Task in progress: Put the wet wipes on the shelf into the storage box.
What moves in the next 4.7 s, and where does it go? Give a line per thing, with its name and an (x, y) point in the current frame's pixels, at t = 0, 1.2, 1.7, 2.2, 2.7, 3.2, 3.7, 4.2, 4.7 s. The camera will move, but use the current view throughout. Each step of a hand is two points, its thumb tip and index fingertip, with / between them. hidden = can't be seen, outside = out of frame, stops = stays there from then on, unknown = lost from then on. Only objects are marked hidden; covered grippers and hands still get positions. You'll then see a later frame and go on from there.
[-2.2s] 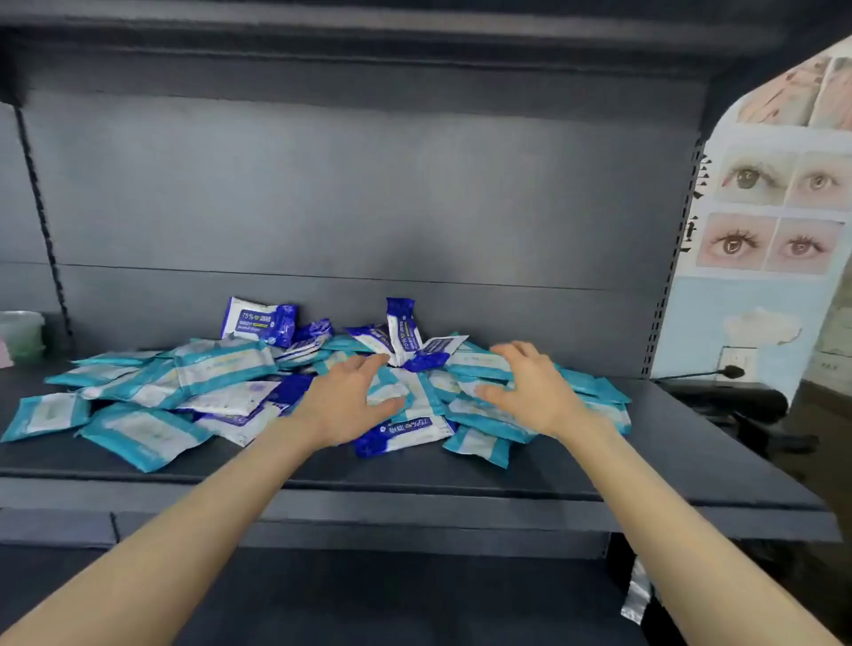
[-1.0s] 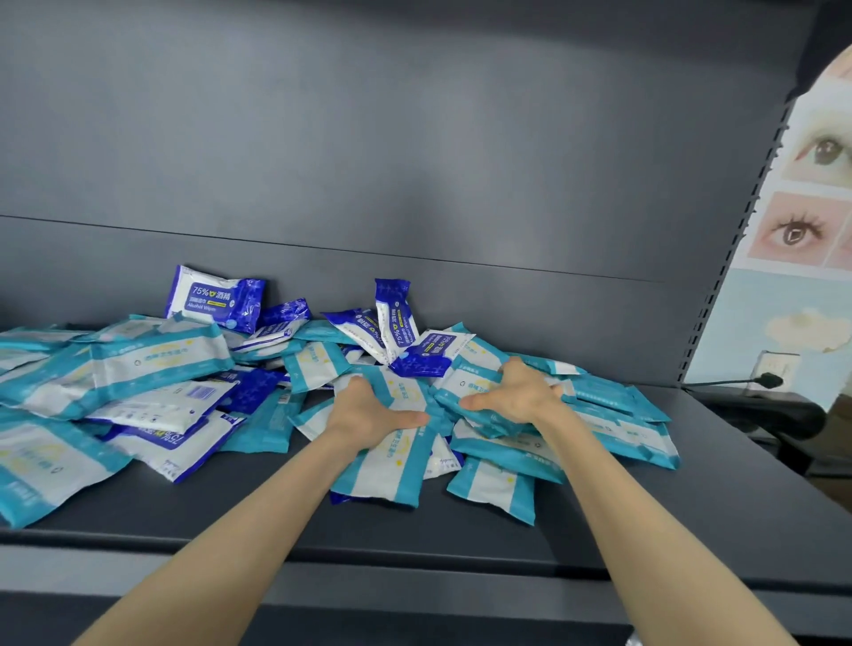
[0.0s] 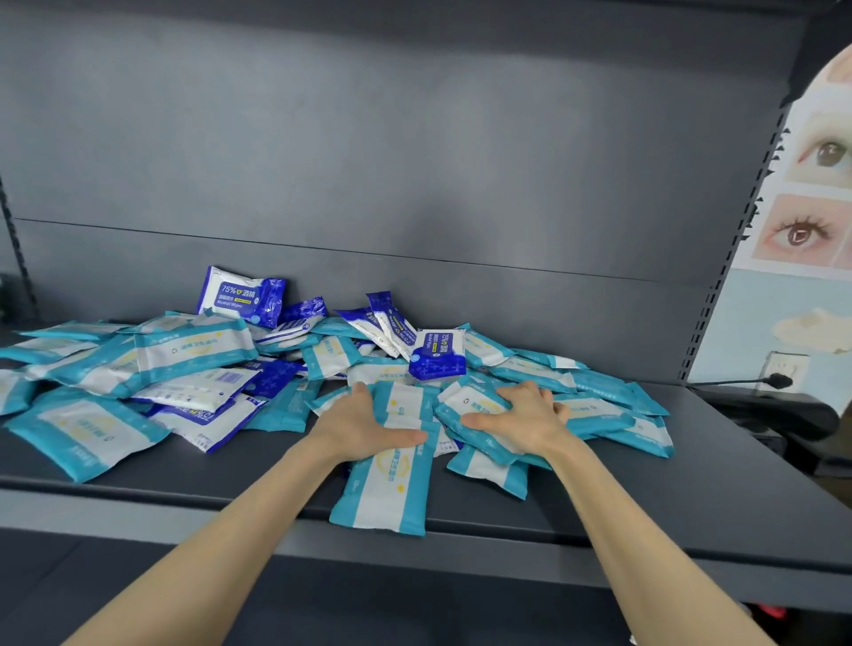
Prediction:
bunch of teal and blue wipe packs: (390, 457) (431, 454) (372, 454) (78, 493) outside outside outside outside outside
bunch of teal wipe packs: (482, 421) (504, 455) (460, 454) (242, 484) outside outside outside outside outside
left hand: (425, 431)/(386, 403) (452, 425)/(446, 410) (385, 419)/(373, 397) (105, 458)/(132, 400) outside outside outside outside outside
right hand: (460, 410)/(493, 383) (481, 429)/(490, 412) (434, 418)/(461, 396) (208, 435)/(245, 406) outside outside outside outside outside

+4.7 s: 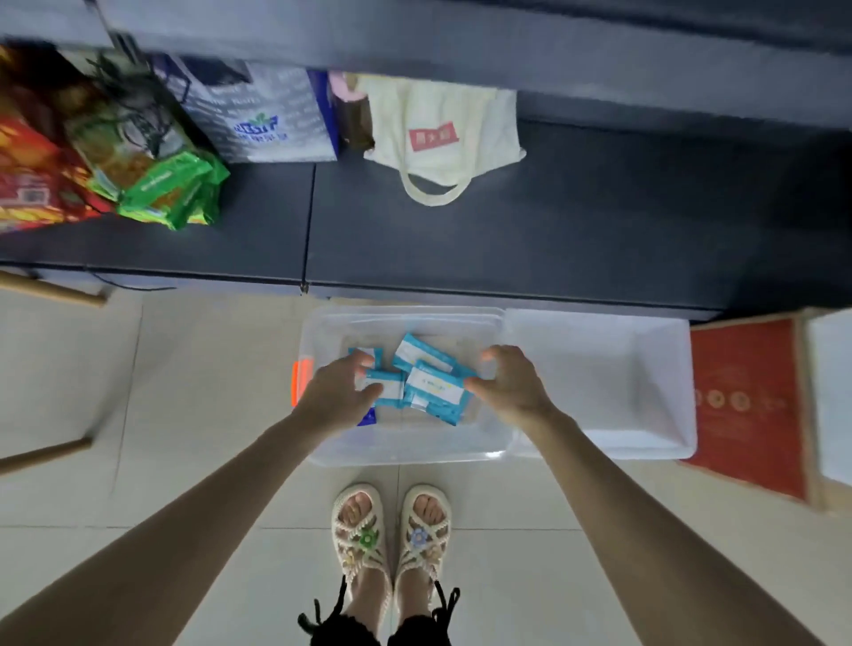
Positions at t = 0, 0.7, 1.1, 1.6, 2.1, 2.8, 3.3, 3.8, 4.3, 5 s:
bunch of teal wipe packs: hidden hidden hidden hidden hidden hidden hidden hidden (97, 264) (361, 386)
bunch of blue alcohol wipe packs: hidden hidden hidden hidden hidden hidden hidden hidden (568, 191) (424, 383)

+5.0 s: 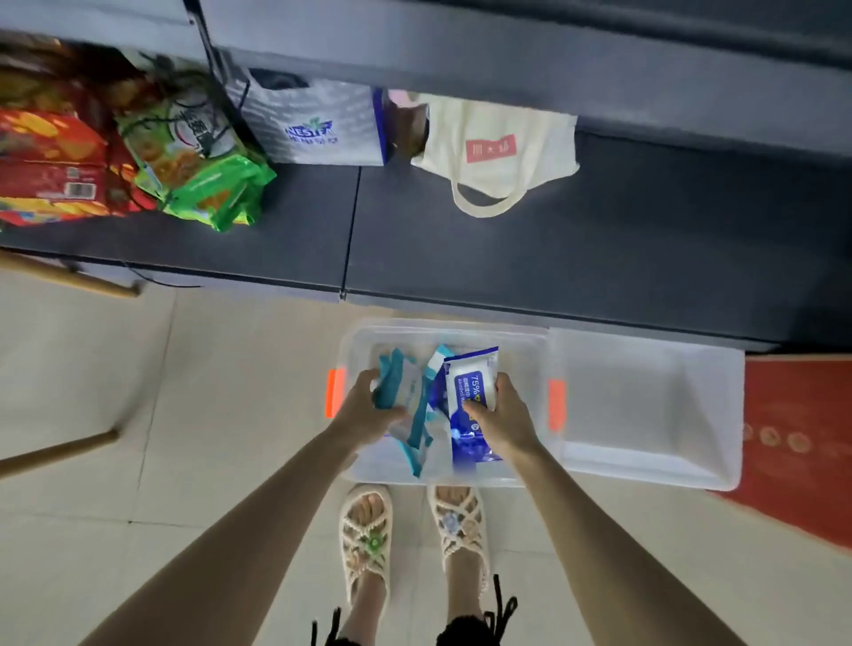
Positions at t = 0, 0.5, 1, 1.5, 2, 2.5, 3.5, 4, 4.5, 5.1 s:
bunch of blue alcohol wipe packs: (469, 404) (457, 432) (457, 432) (457, 432) (457, 432) (457, 432) (457, 432) (457, 432) (457, 432) hidden
left hand: (406, 413)/(384, 370) (420, 448)/(422, 397) unknown
right hand: (469, 398)/(479, 390) (551, 441)/(554, 391) unknown

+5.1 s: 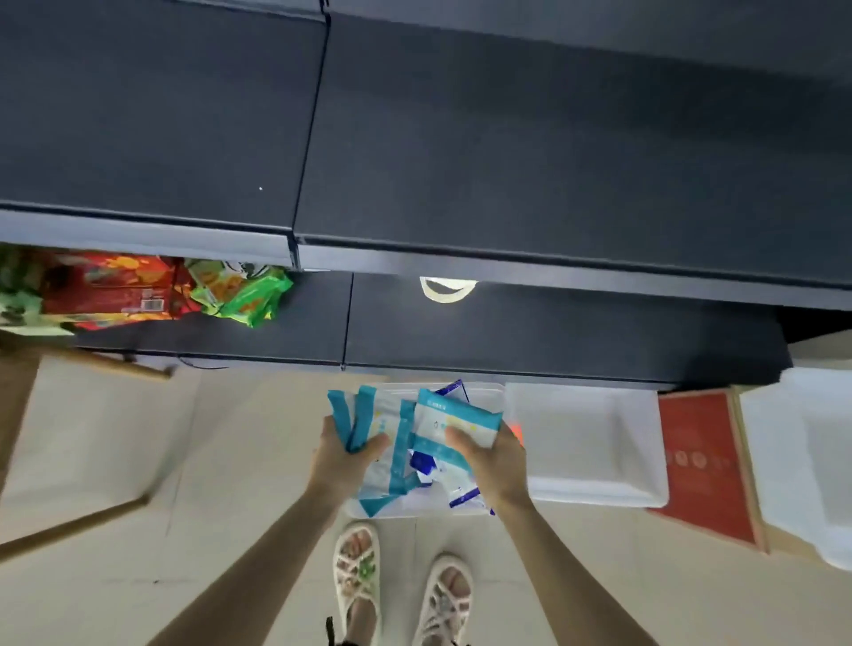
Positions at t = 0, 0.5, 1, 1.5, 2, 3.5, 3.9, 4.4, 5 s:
bunch of teal and blue wipe packs: (453, 436) (430, 437) (437, 446) stops
left hand: (388, 437)/(360, 428) (390, 438)/(386, 432) (397, 457)/(393, 442) outside/(842, 94) unknown
right hand: (442, 424)/(457, 419) (422, 436)/(428, 432) (447, 452)/(460, 432) outside unknown

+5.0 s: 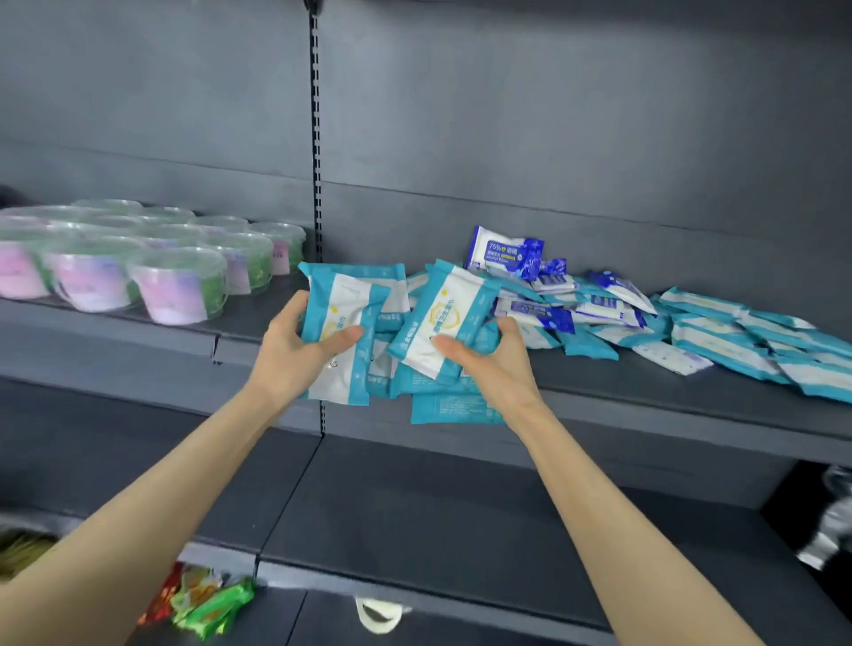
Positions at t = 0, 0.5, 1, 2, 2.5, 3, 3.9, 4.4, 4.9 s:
bunch of teal wipe packs: (349, 330) (287, 626) outside outside outside outside hidden hidden hidden
bunch of teal wipe packs: (446, 340) (377, 605) outside outside outside outside hidden hidden hidden
bunch of teal wipe packs: (811, 352) (811, 352) (811, 352) (811, 352) (811, 352) (811, 352) (811, 352) (811, 352) (783, 335)
left hand: (362, 329)/(345, 309) (304, 605)/(290, 595) outside outside outside (508, 623)/(505, 546) outside/(819, 362) (798, 373)/(759, 347) (744, 349)/(702, 320)
right hand: (436, 339)/(470, 329) (366, 606)/(403, 588) outside outside outside (585, 619)/(591, 566) outside (816, 378)/(796, 356) (784, 331)/(781, 317)

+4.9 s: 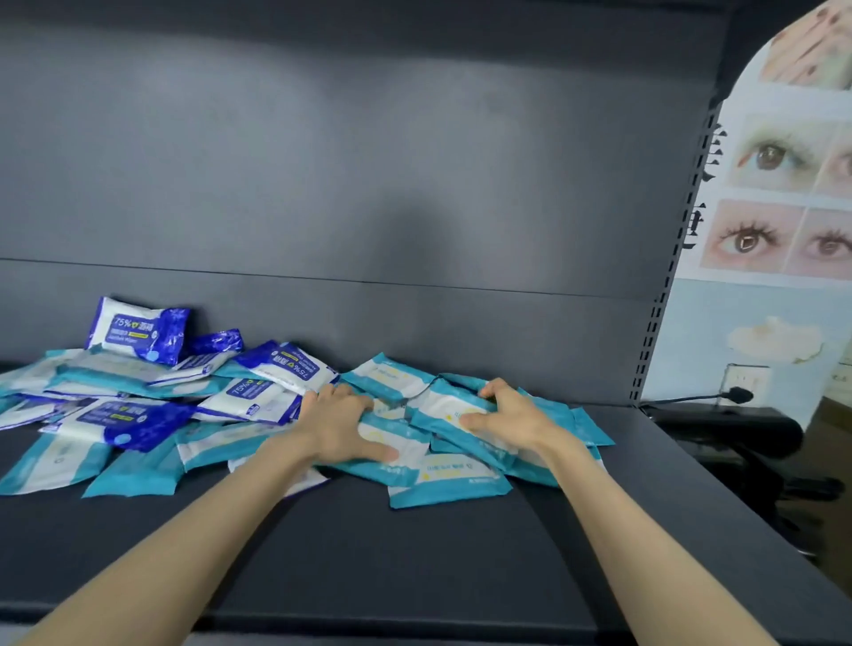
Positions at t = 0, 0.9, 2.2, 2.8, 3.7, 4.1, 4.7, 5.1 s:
bunch of teal wipe packs: (379, 446) (386, 424) (301, 481) (286, 503) hidden hidden outside outside
bunch of teal wipe packs: (459, 420) (467, 430) (420, 479) (395, 505) hidden hidden outside outside
left hand: (397, 448)/(375, 405) (414, 424)/(386, 383) (339, 463)/(273, 410) (325, 481)/(262, 421) unknown
right hand: (458, 415)/(477, 390) (454, 417)/(478, 402) (399, 466)/(461, 417) (377, 490)/(433, 453) unknown

